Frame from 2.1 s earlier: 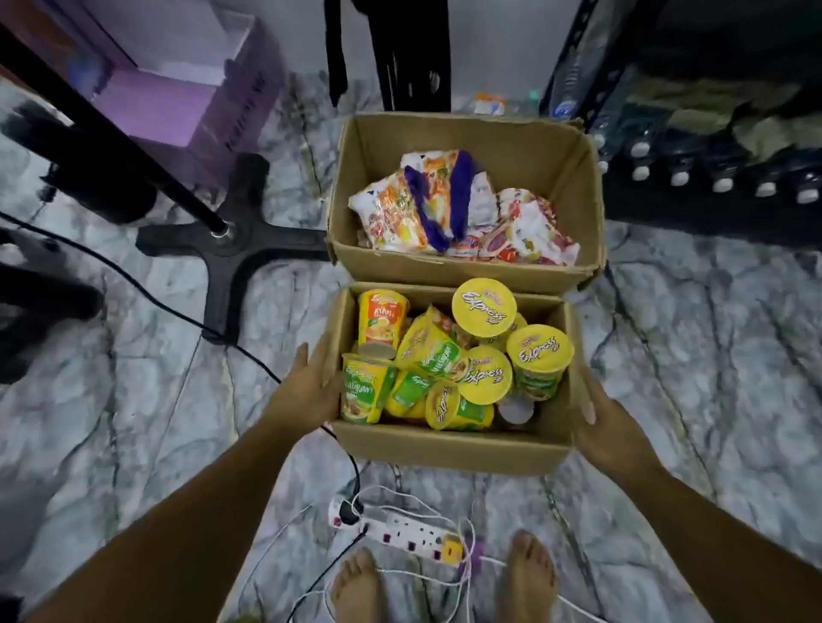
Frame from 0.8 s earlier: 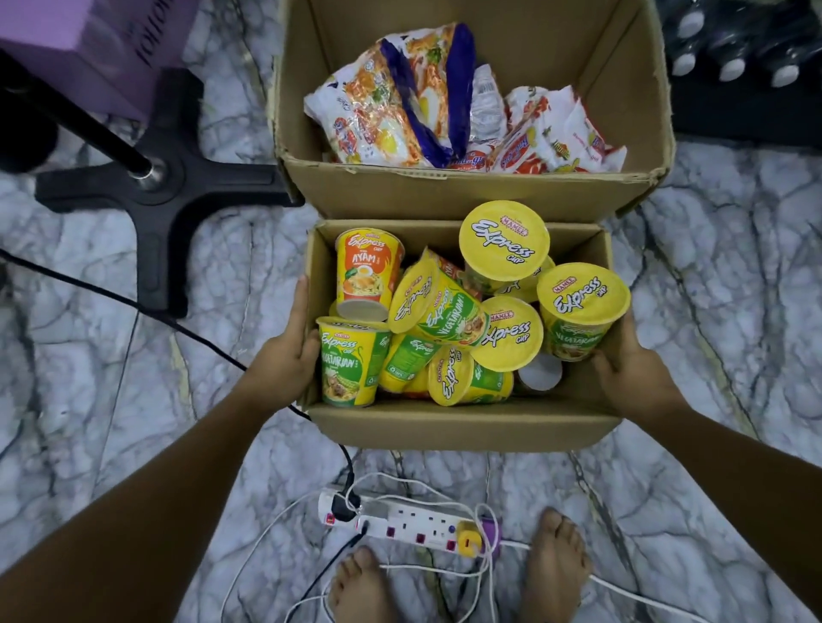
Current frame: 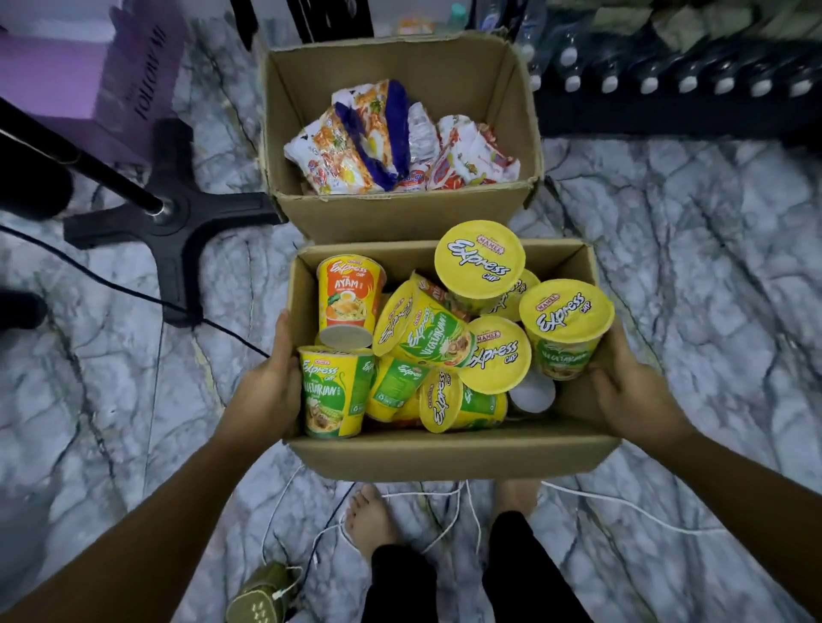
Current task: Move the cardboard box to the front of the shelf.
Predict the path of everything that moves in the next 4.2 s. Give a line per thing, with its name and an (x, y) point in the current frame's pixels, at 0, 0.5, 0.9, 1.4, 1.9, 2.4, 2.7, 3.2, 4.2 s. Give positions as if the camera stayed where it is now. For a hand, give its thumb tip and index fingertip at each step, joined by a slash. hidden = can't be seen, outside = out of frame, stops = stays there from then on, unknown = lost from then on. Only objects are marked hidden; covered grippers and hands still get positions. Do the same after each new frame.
cardboard box of cup noodles: (447, 360) (498, 491) outside hidden hidden hidden hidden hidden outside
left hand: (294, 362)/(279, 311) (137, 463)/(107, 340) outside unknown
right hand: (595, 373)/(616, 307) outside outside unknown

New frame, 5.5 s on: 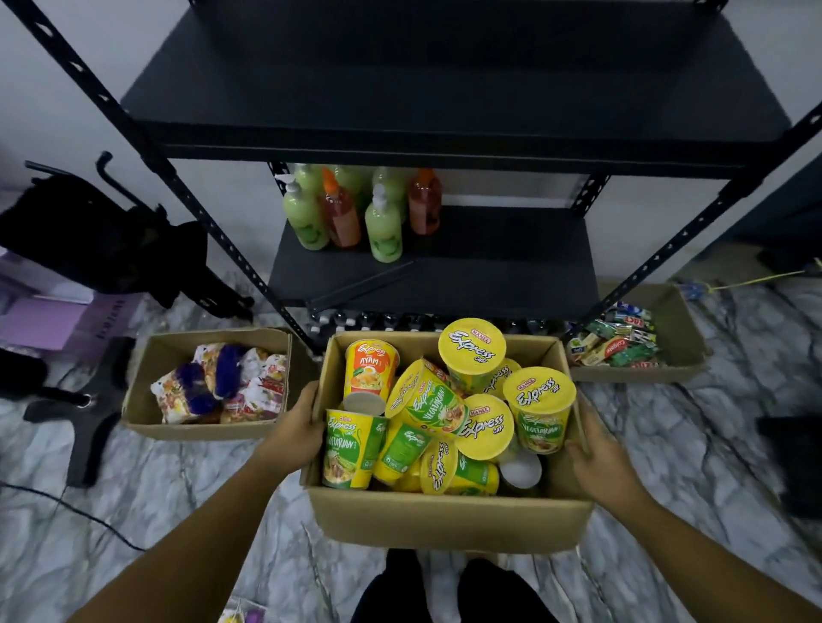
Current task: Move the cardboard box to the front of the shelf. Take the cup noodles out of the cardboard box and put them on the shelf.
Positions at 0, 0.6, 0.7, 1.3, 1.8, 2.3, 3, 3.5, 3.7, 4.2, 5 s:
cardboard box of cup noodles: (447, 443) (430, 424) (430, 421) (429, 402) (427, 389) (431, 395) stops
yellow-green noodle cup: (352, 448) (352, 448) (352, 448) (352, 448) (352, 448) (352, 448) (352, 448) (352, 448) (352, 448) (391, 387) (395, 381)
yellow-green noodle cup: (428, 398) (428, 398) (428, 398) (428, 398) (428, 398) (428, 398) (428, 398) (428, 398) (428, 398) (405, 377) (414, 385)
left hand: (323, 418)/(328, 385) (335, 406)/(335, 378) (344, 402)/(343, 379) (361, 395)/(365, 374) (363, 382)/(367, 363) (370, 378)/(369, 369) (382, 400)/(377, 389) (383, 392)/(374, 374) (385, 389)/(378, 368) (393, 395)/(381, 374) (389, 376)/(381, 374)
right hand: (570, 445)/(577, 393) (515, 419)/(525, 385) (511, 421)/(516, 386) (494, 405)/(496, 381) (486, 392)/(492, 371) (477, 387)/(480, 370) (426, 404)/(428, 393) (413, 392)/(415, 374) (407, 383)/(408, 362) (402, 387)/(402, 367) (409, 385)/(419, 371)

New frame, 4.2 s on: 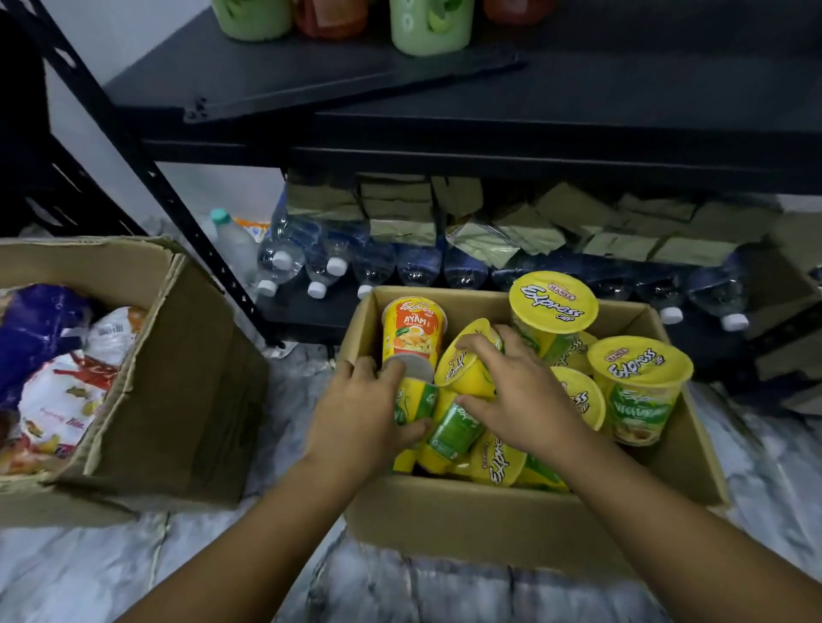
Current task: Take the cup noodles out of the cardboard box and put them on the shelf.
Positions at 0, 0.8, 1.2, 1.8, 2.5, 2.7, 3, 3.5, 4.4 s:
yellow-green noodle cup: (411, 414) (429, 412) (421, 411) (417, 423) (342, 250) hidden hidden hidden hidden
yellow-green noodle cup: (473, 364) (504, 376) (507, 389) (503, 415) (564, 262) hidden hidden hidden hidden
left hand: (429, 420)/(399, 366) (425, 360)/(401, 358) (425, 436)/(402, 380) (433, 455)/(399, 348) (360, 345)/(317, 166) unknown
right hand: (454, 400)/(456, 346) (481, 388)/(510, 350) (497, 423)/(521, 313) (497, 456)/(515, 341) (565, 333)/(574, 164) unknown

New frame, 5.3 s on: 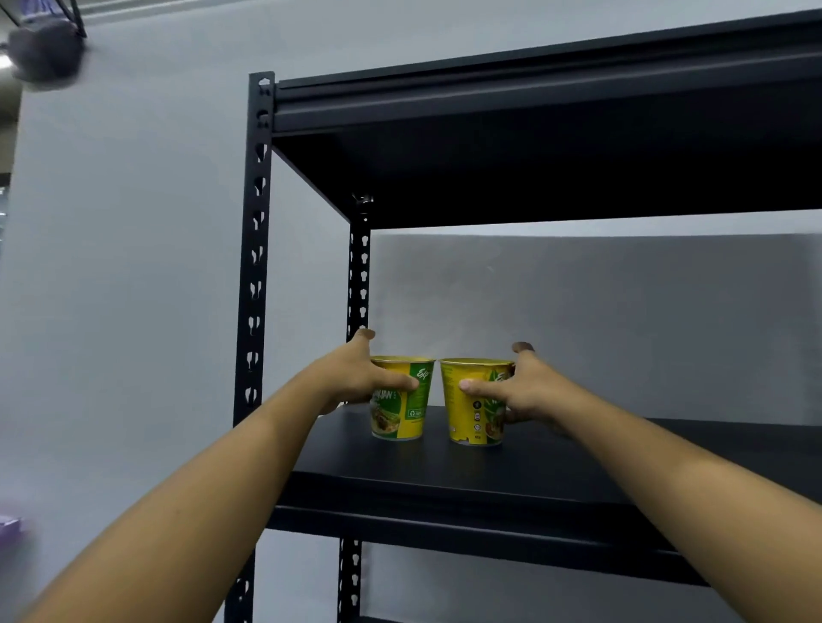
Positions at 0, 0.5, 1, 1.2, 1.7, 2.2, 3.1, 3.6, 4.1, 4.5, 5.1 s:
yellow-green noodle cup: (477, 401) (466, 391) stops
left hand: (419, 384)/(377, 334) (412, 376)/(377, 345) (405, 376)/(381, 358) (406, 375)/(381, 362) (400, 394)/(384, 384) (428, 431)/(408, 423) outside unknown
right hand: (457, 385)/(508, 343) (453, 378)/(499, 350) (457, 388)/(496, 351) (455, 390)/(494, 356) (455, 396)/(490, 382) (465, 431)/(493, 434) outside unknown

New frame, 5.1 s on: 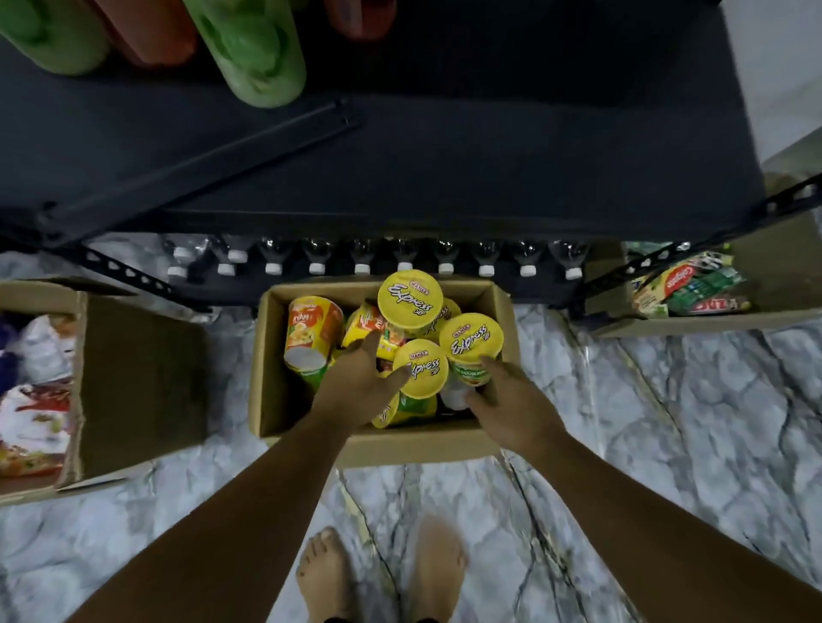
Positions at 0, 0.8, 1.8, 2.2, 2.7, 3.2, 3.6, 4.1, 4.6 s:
yellow-green noodle cup: (410, 303) (410, 306) (344, 401) (330, 406) hidden hidden hidden hidden hidden
yellow-green noodle cup: (471, 346) (472, 345) (406, 396) (403, 398) hidden hidden hidden hidden hidden
left hand: (410, 366)/(377, 326) (431, 333)/(383, 275) (379, 432)/(332, 357) (361, 442)/(316, 364) unknown
right hand: (460, 390)/(476, 358) (456, 370)/(489, 311) (380, 431)/(421, 353) (383, 439)/(418, 355) outside/(464, 180) unknown

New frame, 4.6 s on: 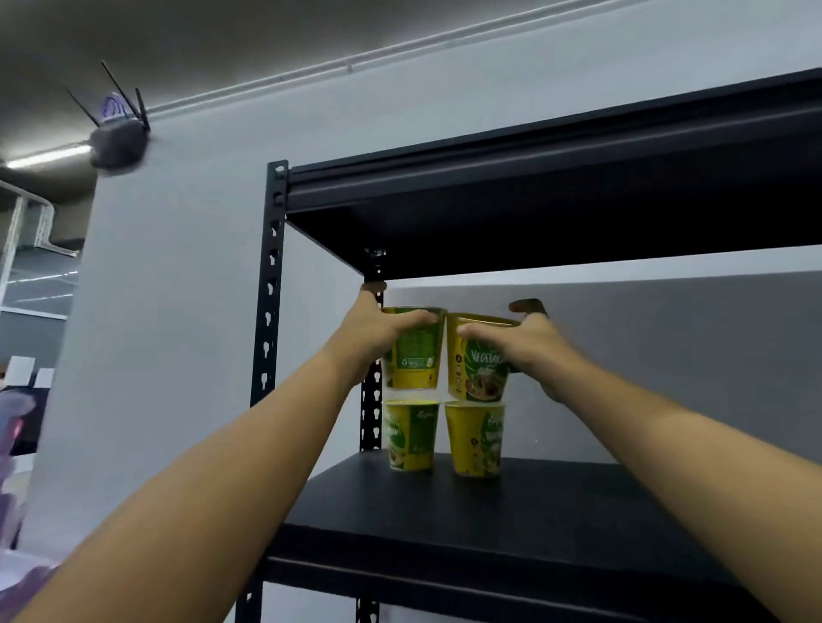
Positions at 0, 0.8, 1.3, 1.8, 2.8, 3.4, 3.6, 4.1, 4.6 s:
yellow-green noodle cup: (414, 348) (408, 372) (409, 372) (410, 372) (412, 374) (412, 374) (412, 374) hidden hidden
yellow-green noodle cup: (482, 358) (465, 374) (467, 373) (469, 374) (474, 373) (474, 373) (474, 373) hidden hidden
left hand: (431, 318)/(400, 296) (428, 347)/(396, 327) (430, 368)/(394, 347) (428, 389)/(400, 373) (469, 510)/(451, 486) (532, 589)/(523, 545) outside unknown
right hand: (460, 329)/(505, 319) (447, 352)/(491, 325) (451, 363)/(503, 336) (455, 374)/(482, 359) (509, 512)/(517, 493) outside/(571, 554) outside unknown

